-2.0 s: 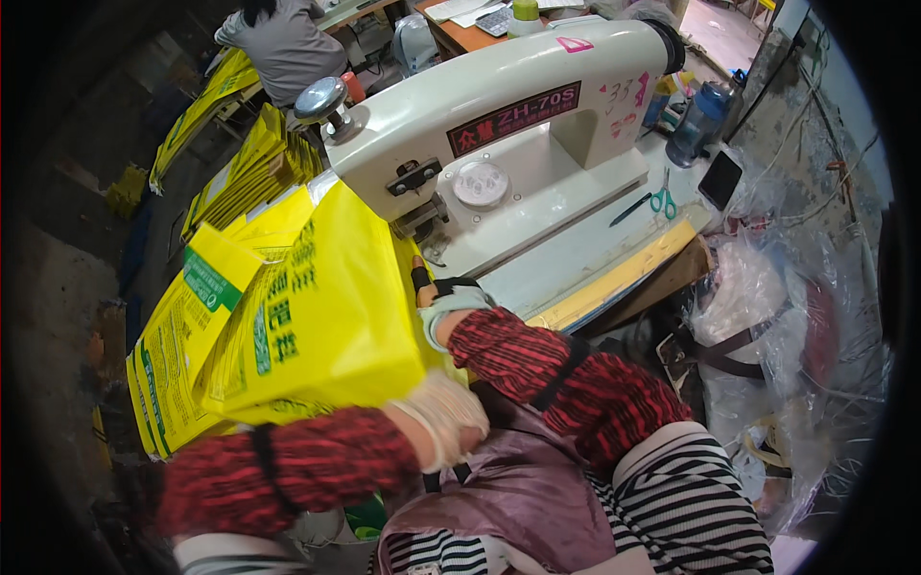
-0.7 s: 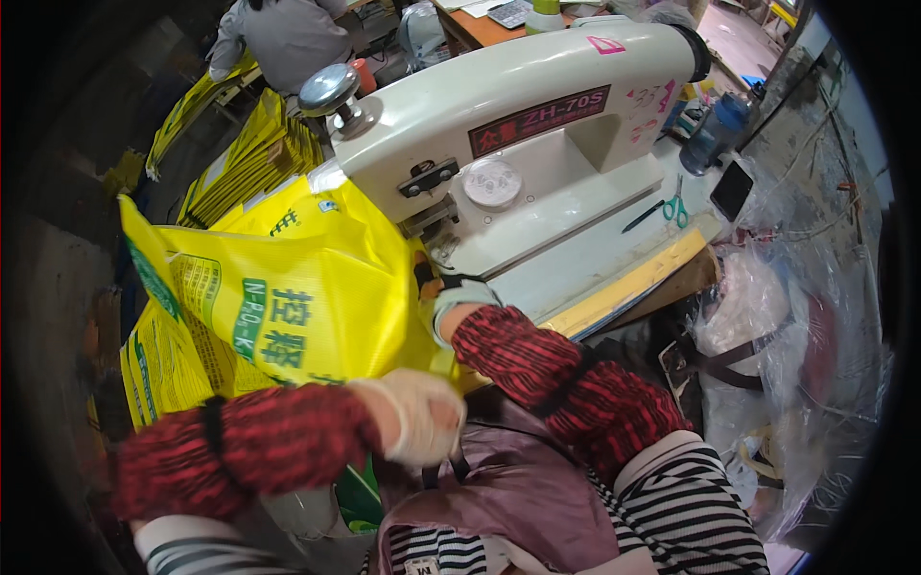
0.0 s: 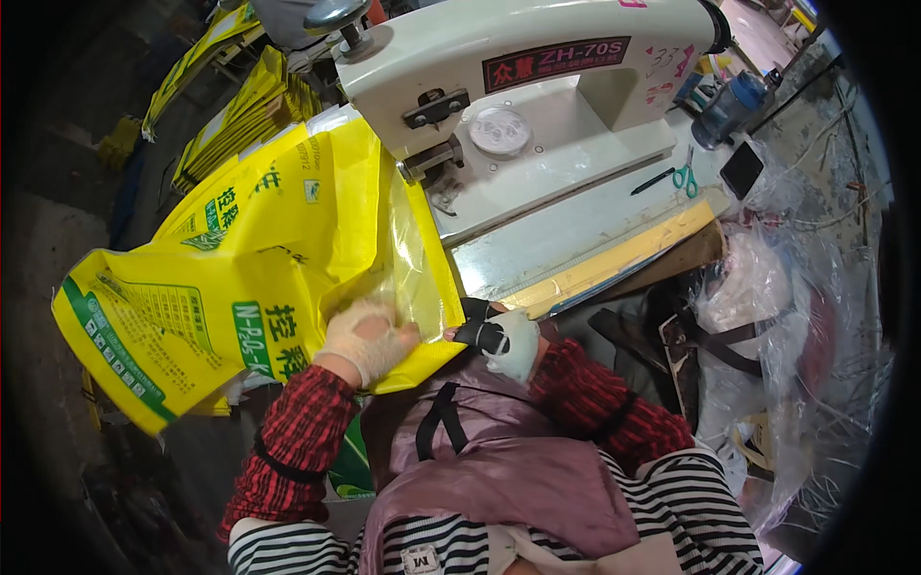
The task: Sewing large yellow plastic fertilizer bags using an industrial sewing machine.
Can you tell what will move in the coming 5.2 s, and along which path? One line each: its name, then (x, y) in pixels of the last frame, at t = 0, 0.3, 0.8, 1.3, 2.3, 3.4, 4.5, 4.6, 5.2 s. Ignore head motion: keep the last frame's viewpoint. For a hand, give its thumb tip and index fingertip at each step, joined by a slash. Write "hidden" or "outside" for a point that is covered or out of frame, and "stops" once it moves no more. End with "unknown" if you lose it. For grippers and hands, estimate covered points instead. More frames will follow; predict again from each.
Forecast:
yellow plastic fertilizer bag: (259, 280) (261, 272) (266, 264) (270, 273) (279, 279) (273, 279) (279, 298) (279, 300) (272, 296)
left hand: (409, 320)/(389, 313) (416, 306)/(391, 289) (422, 253)/(422, 248) (433, 264)/(433, 257) (441, 329)/(450, 321) (443, 346)/(416, 329) (463, 410)/(454, 408) (465, 409)/(456, 408) (461, 402)/(454, 397)
right hand: (467, 350)/(448, 331) (451, 332)/(445, 308) (466, 354)/(470, 339) (461, 360)/(469, 343) (486, 362)/(466, 355) (471, 332)/(471, 319) (453, 321)/(453, 289) (457, 323)/(460, 292) (482, 354)/(486, 340)

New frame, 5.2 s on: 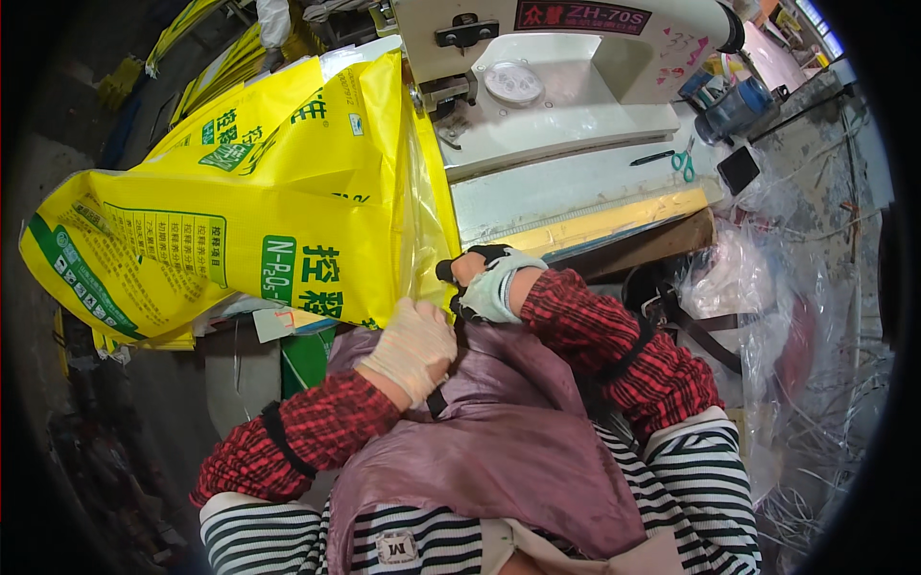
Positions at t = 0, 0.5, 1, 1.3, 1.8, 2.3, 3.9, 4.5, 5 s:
yellow plastic fertilizer bag: (259, 208) (259, 195) (252, 200) (248, 199) (248, 199) (241, 202) (251, 196) (257, 166) (249, 211)
left hand: (441, 344)/(434, 339) (436, 295)/(430, 278) (418, 302)/(413, 279) (418, 297)/(416, 276) (421, 302)/(416, 277) (411, 288)/(407, 270) (453, 305)/(440, 297) (404, 317)/(407, 296) (415, 272)/(410, 271)
right hand: (469, 295)/(473, 284) (466, 328)/(473, 314) (456, 285)/(459, 274) (460, 274)/(462, 262) (451, 311)/(457, 310) (453, 293)/(456, 284) (445, 246)/(450, 239) (440, 214)/(452, 234) (438, 241)/(446, 233)

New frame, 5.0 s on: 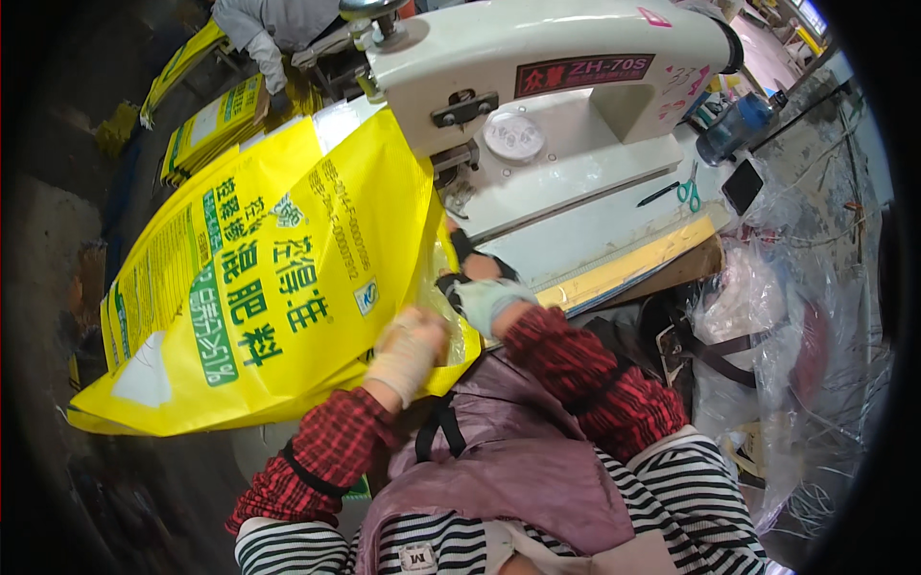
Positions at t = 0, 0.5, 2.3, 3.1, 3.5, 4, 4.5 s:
left hand: (437, 339)/(431, 338) (403, 315)/(379, 281) (452, 249)/(456, 250) (452, 292)/(458, 290) (454, 325)/(459, 322) (418, 311)/(413, 289) (433, 348)/(407, 328)
right hand: (456, 304)/(462, 293) (471, 362)/(454, 339) (467, 341)/(466, 335) (475, 360)/(463, 344) (474, 360)/(472, 341) (477, 350)/(480, 332) (431, 309)/(418, 290)

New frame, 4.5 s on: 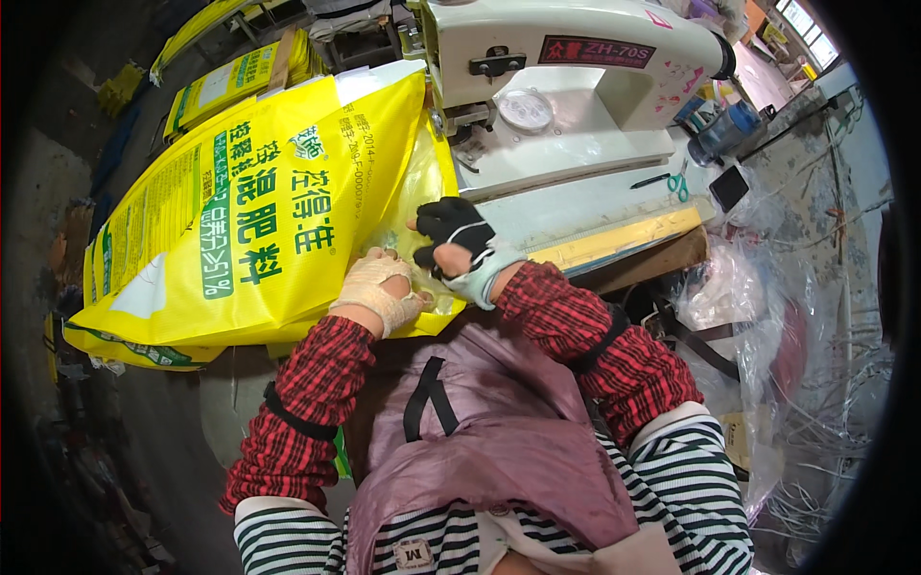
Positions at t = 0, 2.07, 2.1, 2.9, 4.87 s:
left hand: (427, 295)/(401, 278) (447, 244)/(456, 247) (448, 244)/(456, 247) (461, 281)/(464, 265) (436, 212)/(438, 199)
right hand: (430, 254)/(419, 234) (475, 245)/(469, 235) (474, 245)/(469, 234) (468, 252)/(464, 244) (387, 174)/(400, 158)

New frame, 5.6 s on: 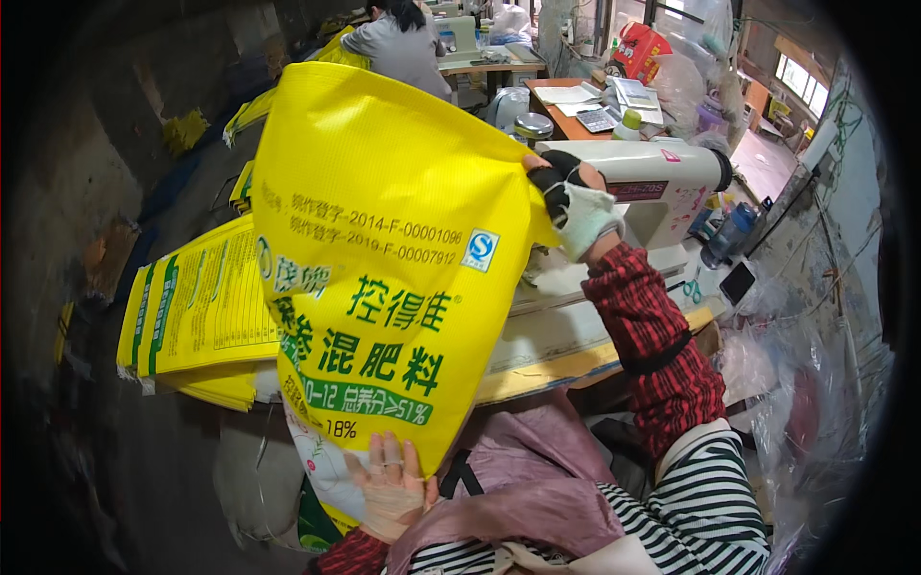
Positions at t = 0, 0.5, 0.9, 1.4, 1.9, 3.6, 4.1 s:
yellow plastic fertilizer bag: (377, 309) (421, 234) (318, 226) (310, 326) (312, 317) (333, 368) (298, 492)
left hand: (442, 482)/(406, 442) (220, 397)/(225, 415) (123, 416)/(87, 355) (243, 410)/(260, 391) (357, 436)/(387, 412) (340, 529)/(346, 527) (383, 563)/(388, 559)
right hand: (531, 163)/(535, 168) (615, 136)/(613, 125) (637, 222)/(613, 199) (432, 445)/(431, 427) (402, 447)/(379, 417) (482, 429)/(474, 407) (401, 469)/(393, 464)

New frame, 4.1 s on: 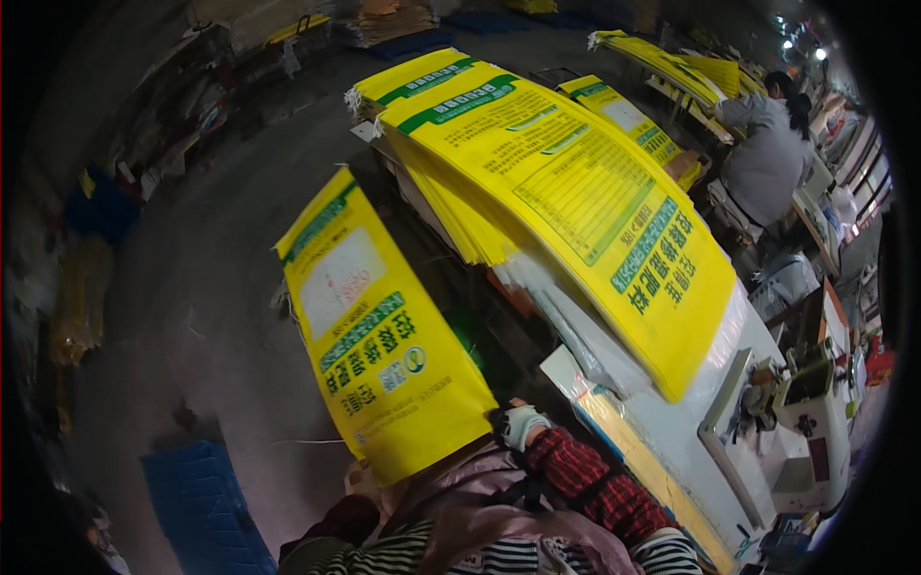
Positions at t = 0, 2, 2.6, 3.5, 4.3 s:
yellow plastic fertilizer bag: (377, 338) hidden (458, 332) stops
yellow plastic fertilizer bag: (583, 201) (583, 201) (583, 201) (673, 256) (652, 284)
left hand: (370, 460)/(374, 459) (459, 445)/(450, 444) (709, 486)/(727, 476) (705, 359)/(704, 340) (662, 404)/(657, 404)
right hand: (490, 426)/(487, 415) (657, 442)/(660, 449) (756, 458)/(769, 444) (736, 454)/(739, 456) (683, 420)/(676, 418)

